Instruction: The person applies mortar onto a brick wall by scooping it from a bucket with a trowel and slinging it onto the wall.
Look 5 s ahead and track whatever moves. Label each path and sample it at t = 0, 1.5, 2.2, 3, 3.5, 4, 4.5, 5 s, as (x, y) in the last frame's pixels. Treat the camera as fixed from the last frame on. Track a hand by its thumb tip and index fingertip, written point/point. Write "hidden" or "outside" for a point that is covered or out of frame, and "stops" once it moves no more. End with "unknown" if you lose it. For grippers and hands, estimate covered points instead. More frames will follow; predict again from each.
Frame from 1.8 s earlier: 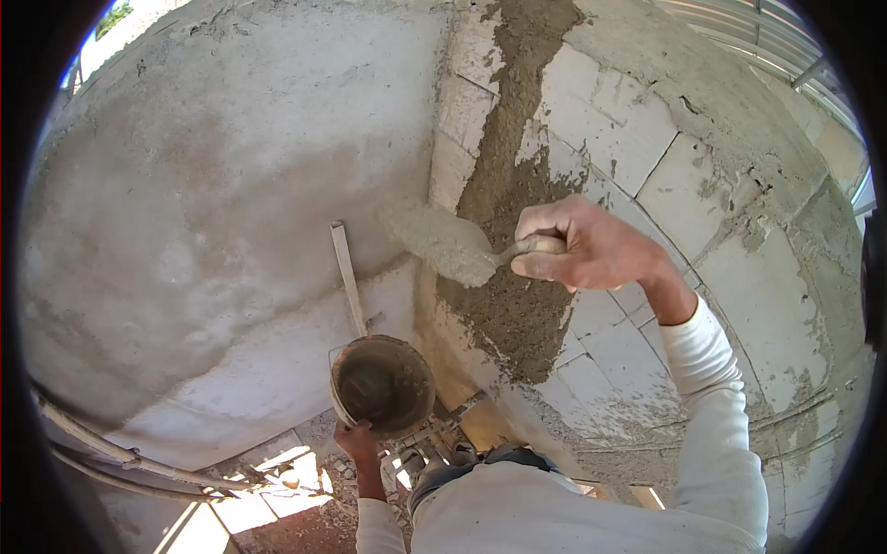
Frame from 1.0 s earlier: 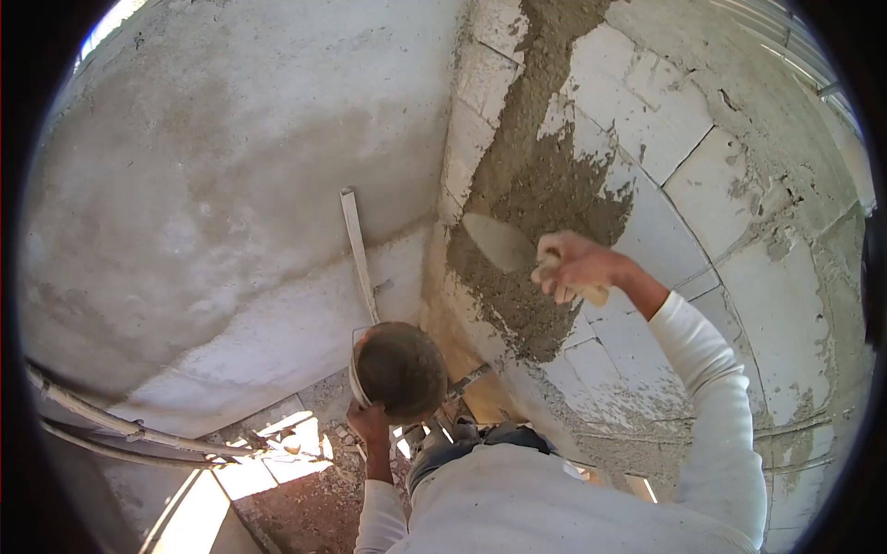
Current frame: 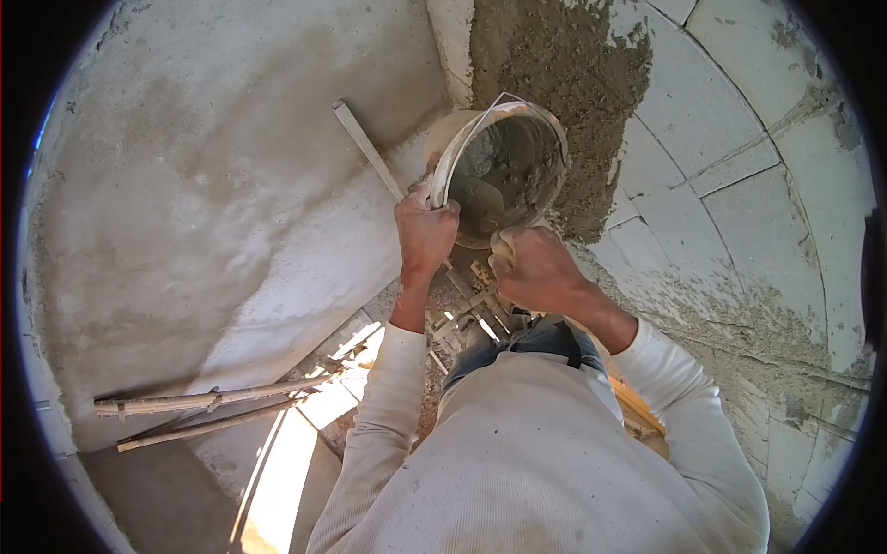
wooden-handled metal trowel: (485, 219) (481, 181) (499, 182) (476, 228) (462, 237) (653, 48) (703, 187) (689, 183)
mortar-stained bucket with wire handle: (496, 173) (469, 195) (471, 191) (462, 215) (387, 330) (394, 355) (424, 291) (532, 323)
left hand: (452, 204)/(448, 168) (427, 235)/(416, 201) (430, 227)/(417, 177) (436, 258)/(430, 246) (378, 361)/(364, 348) (383, 383)/(373, 373) (396, 312)/(392, 298) (499, 327)/(499, 318)
right hand: (505, 270)/(510, 264) (501, 225)/(504, 217) (513, 207)/(524, 196) (495, 242)/(507, 259) (496, 252)/(504, 240) (675, 74)/(658, 79) (723, 215)/(726, 205) (722, 220)/(728, 212)

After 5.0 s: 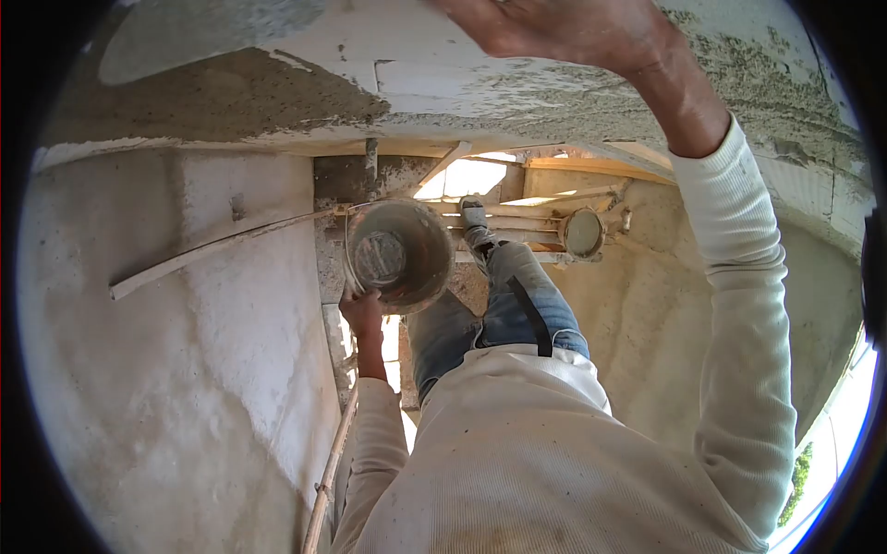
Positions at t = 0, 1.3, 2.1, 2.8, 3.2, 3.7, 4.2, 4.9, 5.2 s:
wooden-handled metal trowel: (256, 21) outside (601, 229) (585, 298) (589, 288) (590, 276) (571, 240) (602, 252) (591, 261)
mortar-stained bucket with wire handle: (398, 256) (317, 258) (551, 229) (601, 172) (618, 169) (618, 169) (618, 169) hidden hidden
left hand: (375, 291)/(368, 282) (302, 307)/(284, 295) (522, 229)/(510, 220) (590, 171)/(579, 165) (495, 227)/(486, 216) (523, 222)/(513, 216) (487, 250)/(478, 248) (583, 214)/(576, 200) (586, 212)/(580, 201)
right hand: outside outside (607, 255)/(608, 251) (583, 307)/(579, 310) (586, 298)/(583, 302) (588, 285)/(585, 287) (565, 243)/(564, 246) (597, 260)/(598, 261) (583, 269)/(583, 272)

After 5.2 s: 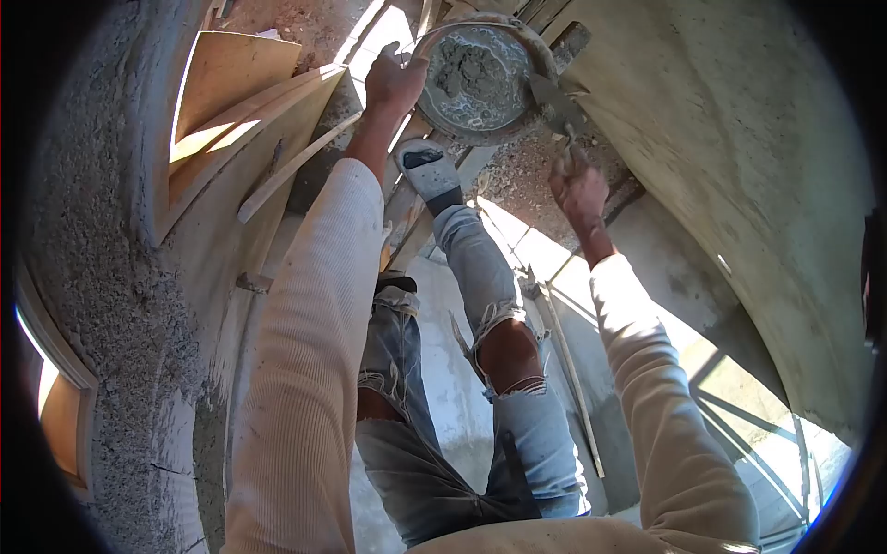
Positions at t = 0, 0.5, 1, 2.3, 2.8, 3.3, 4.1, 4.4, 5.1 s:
wooden-handled metal trowel: (563, 116) (593, 184) (553, 287) (262, 396) (312, 350) (308, 420) (264, 505) (257, 513) (283, 517)
mortar-stained bucket with wire handle: (481, 79) (458, 94) (319, 320) (316, 349) stops
left hand: (424, 56)/(396, 46) (483, 135)/(476, 151) (315, 366)/(334, 361) (329, 385)/(328, 384) (346, 380)/(349, 374) (436, 387)/(439, 377) (368, 502)/(373, 500) outside unknown
right hand: (559, 160)/(567, 156) (578, 225)/(591, 224) (537, 336)/(569, 330) (278, 411)/(269, 401) (310, 349)/(301, 346) (307, 426)/(302, 417) (268, 511)/(265, 512) (263, 519)/(261, 522) (280, 520)/(277, 517)

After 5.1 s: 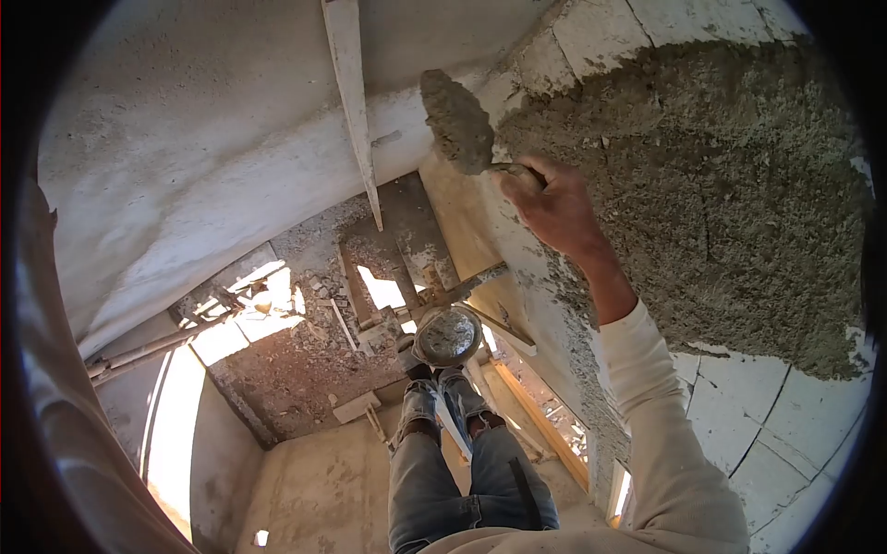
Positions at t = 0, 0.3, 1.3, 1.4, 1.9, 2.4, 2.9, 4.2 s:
wooden-handled metal trowel: (474, 150) (538, 102) (460, 342) (475, 322) (452, 174) (616, 76) (455, 346) (594, 152)
right hand: (503, 179)/(511, 185) (545, 103)/(546, 119) (459, 353)/(463, 351) (476, 337)/(479, 334) (472, 196)/(480, 201) (622, 102)/(609, 104) (458, 354)/(467, 355) (597, 166)/(588, 169)

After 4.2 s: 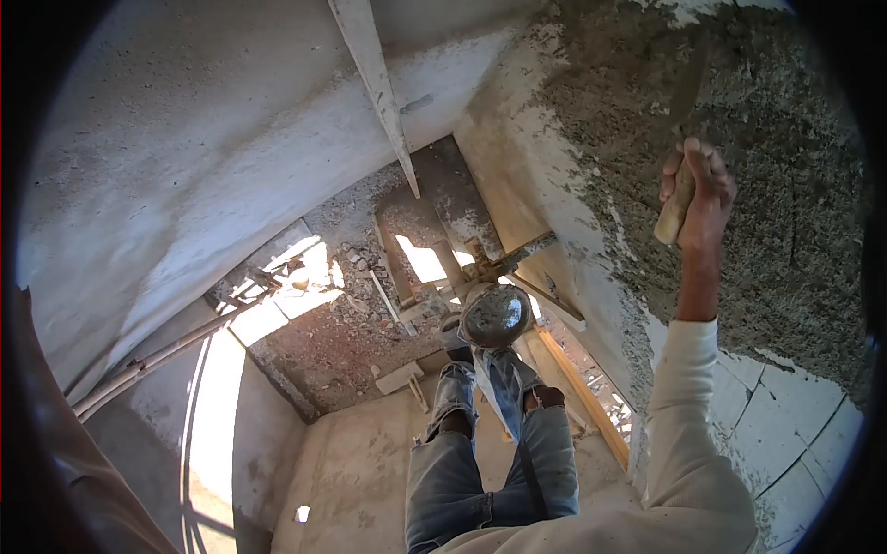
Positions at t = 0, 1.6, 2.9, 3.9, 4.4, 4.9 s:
wooden-handled metal trowel: (683, 125) (485, 116) (538, 296) (573, 222) (574, 249) (574, 271)
right hand: (688, 144)/(676, 145) (509, 116)/(511, 127) (540, 315)/(547, 311) (586, 238)/(587, 255) unknown

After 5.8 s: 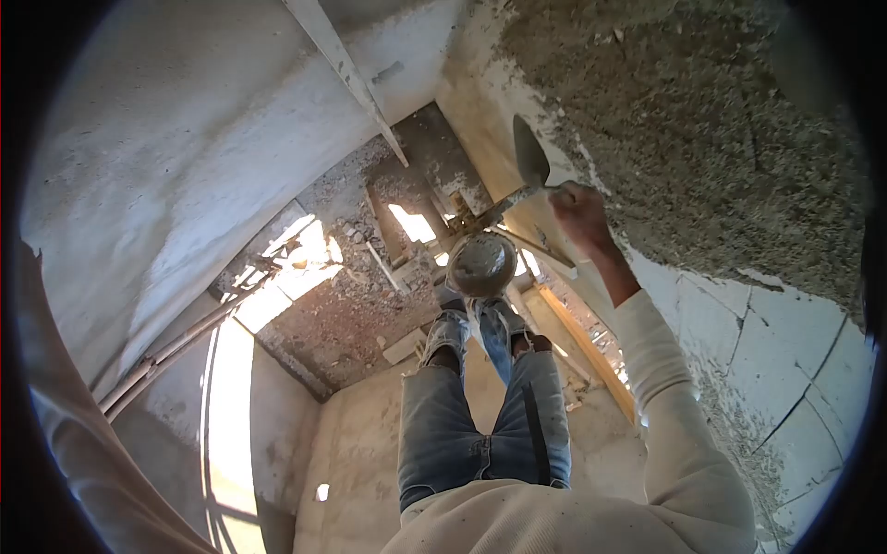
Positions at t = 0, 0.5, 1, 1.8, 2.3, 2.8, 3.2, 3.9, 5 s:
wooden-handled metal trowel: hidden hidden (546, 192) (738, 32) (674, 12) (574, 2) (470, 15) (550, 179) (517, 206)

